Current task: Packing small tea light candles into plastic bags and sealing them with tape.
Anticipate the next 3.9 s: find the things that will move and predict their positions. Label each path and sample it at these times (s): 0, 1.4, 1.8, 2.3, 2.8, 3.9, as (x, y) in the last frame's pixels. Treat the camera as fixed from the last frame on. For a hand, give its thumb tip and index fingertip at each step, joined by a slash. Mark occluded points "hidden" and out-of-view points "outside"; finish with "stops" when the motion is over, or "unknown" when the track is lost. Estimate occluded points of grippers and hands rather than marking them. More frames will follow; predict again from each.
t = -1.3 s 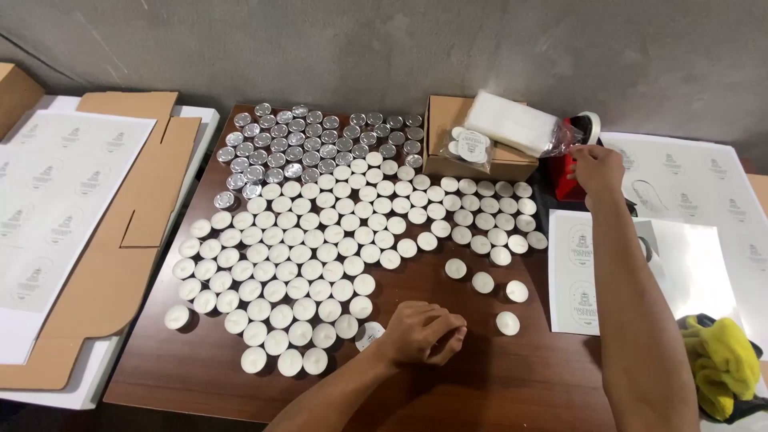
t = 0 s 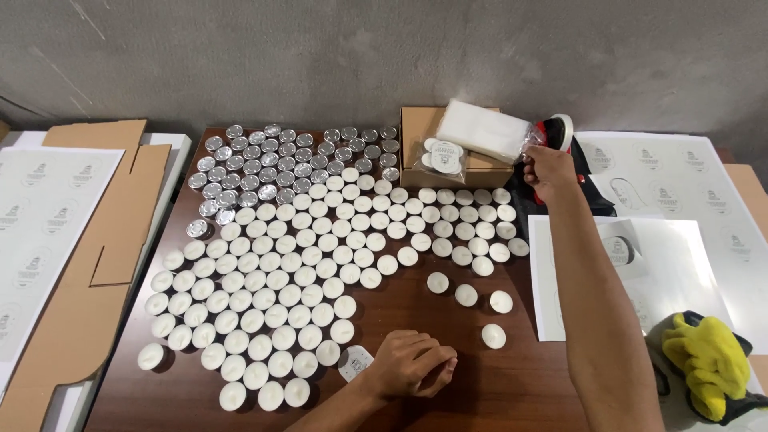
clear plastic bag: hidden (537, 151) (562, 148) (597, 194) (451, 302) (432, 318)
left hand: (452, 357)/(449, 358) (450, 351)/(445, 354) (447, 350)/(443, 355) (433, 339)/(436, 331) (450, 332)/(461, 326) (410, 298)/(404, 275)
right hand: (525, 149)/(527, 153) (560, 151)/(562, 149) (604, 138)/(613, 152) (621, 159)/(629, 146) (464, 293)/(461, 267) (470, 319)/(461, 317)

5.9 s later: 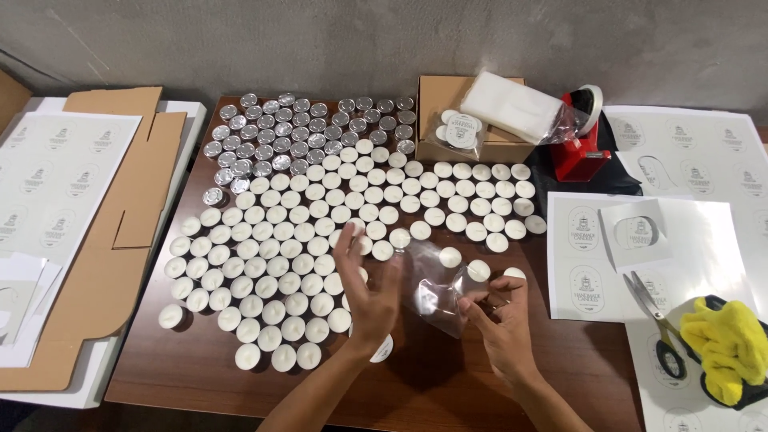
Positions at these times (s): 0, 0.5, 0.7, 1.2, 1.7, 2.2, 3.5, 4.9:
clear plastic bag: (434, 286) (441, 275) (439, 275) (445, 285) (445, 288) (429, 305) (411, 284) (409, 280)
white tea light candle: (506, 312) (506, 312) (506, 312) (506, 312) (506, 312) (506, 312) (506, 312) (435, 314)
left hand: (395, 259)/(352, 226) (465, 322)/(454, 297) (460, 319)/(456, 298) (462, 329)/(464, 321) (466, 350)/(445, 326) (392, 262)/(421, 248) (382, 246)/(400, 227) (381, 249)/(412, 243)
right hand: (465, 302)/(493, 289) (472, 306)/(481, 307) (472, 311)/(474, 301) (447, 328)/(441, 286) (466, 306)/(463, 291) (427, 327)/(423, 313) (414, 389)/(420, 309) (436, 327)/(440, 318)

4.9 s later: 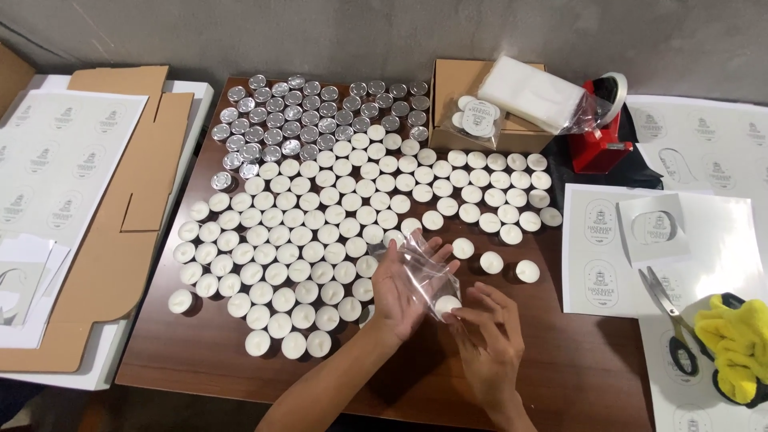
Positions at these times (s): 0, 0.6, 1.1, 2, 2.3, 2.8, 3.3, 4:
clear plastic bag: (420, 272) (419, 276) (423, 282) (429, 274) stops
white tea light candle: (446, 307) (439, 301) (430, 293) (427, 264) (434, 269) (437, 255) (422, 252) (419, 250)
white tea light candle: (527, 271) (527, 271) (527, 271) (527, 271) (527, 271) (527, 271) (527, 271) (478, 325)
left hand: (392, 241)/(423, 234) (388, 240)/(422, 233) (398, 245)/(425, 229) (408, 254)/(435, 229) (410, 253)/(439, 231) (417, 255)/(451, 240) (405, 246)/(423, 235) (396, 244)/(420, 235)
right hand: (447, 320)/(451, 311) (445, 318)/(445, 306) (442, 313)/(446, 302) (442, 316)/(442, 274) (436, 320)/(425, 280) (449, 312)/(444, 270) (522, 307)/(530, 290) (466, 345)/(489, 320)

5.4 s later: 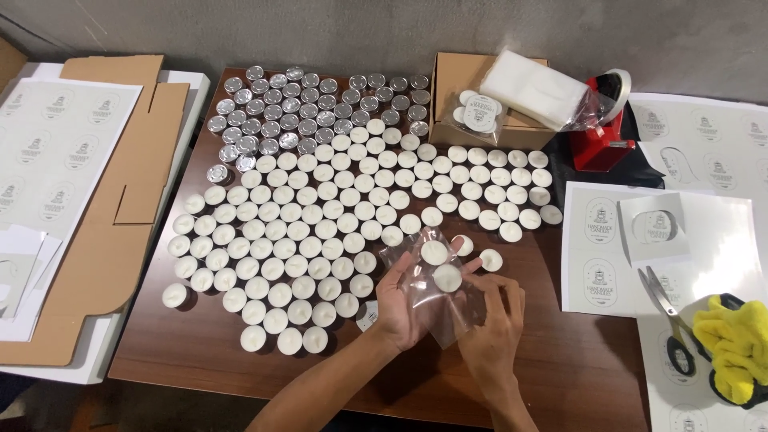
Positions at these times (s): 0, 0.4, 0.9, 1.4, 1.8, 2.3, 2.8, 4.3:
clear plastic bag: (436, 288) (439, 288) (435, 283) (428, 275) stops
white tea light candle: (434, 252) (437, 251) (435, 250) (421, 240) (419, 240) (421, 242) (418, 240) (430, 245)
white tea light candle: (446, 278) (452, 274) (451, 271) (437, 261) (435, 260) (435, 263) (431, 260) (442, 270)
white tea light candle: (490, 259) (490, 259) (490, 259) (490, 259) (504, 282) (440, 300) (424, 288) (418, 281)
left hand: (408, 252)/(435, 236) (411, 256)/(440, 255) (408, 251)/(433, 232) (396, 243)/(428, 222) (394, 239)/(419, 223) (395, 239)/(421, 222) (394, 240)/(422, 224) (368, 239)/(430, 220)
right hand: (454, 293)/(467, 278) (451, 293)/(468, 273) (447, 289)/(466, 272) (487, 281)/(505, 250) (497, 295)/(510, 265) (436, 321)/(447, 308) (442, 318)/(441, 300) (449, 321)/(434, 297)

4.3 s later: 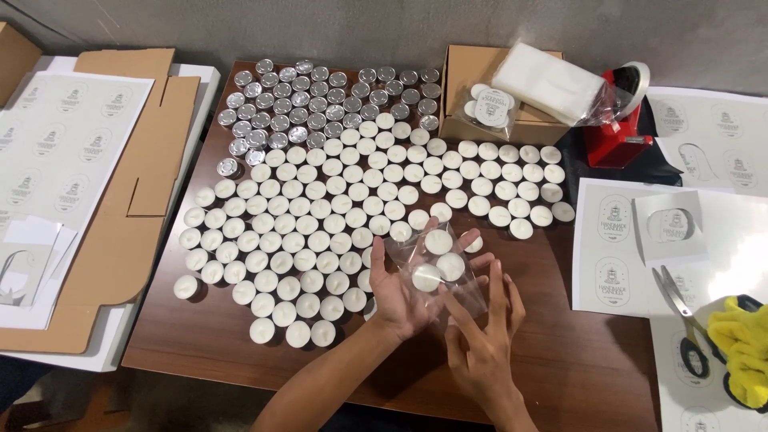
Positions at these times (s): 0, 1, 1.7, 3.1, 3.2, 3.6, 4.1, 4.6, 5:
clear plastic bag: (437, 269) (446, 278) (441, 276) (422, 257) (423, 257) (423, 262) (423, 261) (435, 267) (449, 259)
white tea light candle: (438, 241) (448, 251) (437, 244) (416, 226) (418, 228) (420, 232) (420, 232) (428, 237) (430, 236)
white tea light candle: (450, 266) (455, 278) (450, 268) (428, 249) (429, 252) (432, 256) (431, 256) (441, 261) (454, 249)
white tea light candle: (426, 277) (423, 259) (415, 253) (394, 240) (395, 241) (397, 245) (397, 245) (405, 252) (415, 260)
white tea light candle: (473, 242) (473, 242) (473, 242) (432, 286) (426, 285) (412, 276) (410, 272) (418, 277) (440, 276)
left hand: (376, 235)/(439, 216) (414, 245)/(449, 223) (403, 238)/(436, 220) (356, 231)/(412, 202) (358, 233)/(413, 204) (360, 232)/(416, 203) (362, 233)/(417, 204) (392, 236)/(436, 219) (355, 248)/(414, 210)
right hand: (457, 317)/(442, 293) (453, 323)/(444, 282) (483, 327)/(465, 310) (428, 304)/(444, 300) (425, 305)/(441, 299) (427, 302)/(425, 288) (439, 301)/(425, 282) (461, 334)/(451, 301) (481, 293)/(483, 286)

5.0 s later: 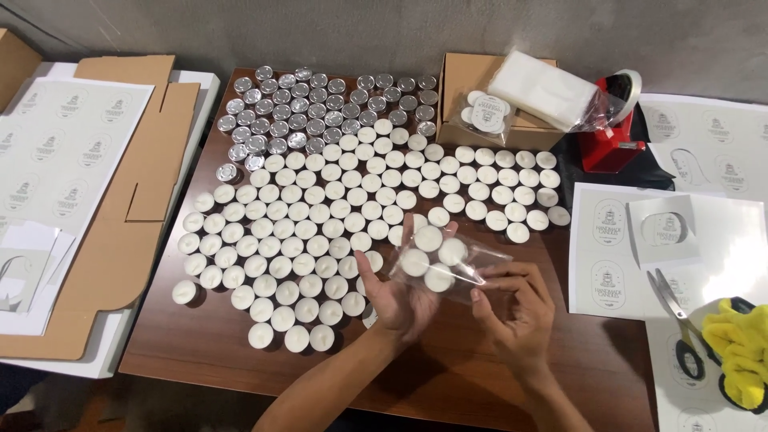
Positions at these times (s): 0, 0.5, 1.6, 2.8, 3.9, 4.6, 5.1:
clear plastic bag: (448, 260) (480, 281) (485, 279) (482, 269) stops
white tea light candle: (428, 238) (453, 272) (454, 282) (463, 281) (467, 293) (465, 289) (462, 289)
white tea light candle: (452, 251) (479, 264) (477, 269) (470, 267) (473, 280) stops
white tea light candle: (414, 262) (458, 300) (468, 305) (487, 285) (490, 289) stops
white tea light candle: (439, 277) (485, 293) (492, 294) (496, 271) (492, 269) (497, 278) (494, 277)
printed oval label: (370, 318) (370, 318) (370, 318) (370, 318) (370, 318) (439, 350) (459, 365)
left hand: (355, 251)/(413, 213) (456, 264)/(466, 251) (461, 272)/(468, 262) (466, 259)/(473, 248) (463, 270)/(474, 266) stops
right hand: (479, 294)/(481, 287) (515, 281)/(518, 280) (525, 275)/(537, 249) (505, 257)/(489, 256) (549, 292)/(507, 313) (429, 366)/(439, 356) (453, 380)/(447, 339)

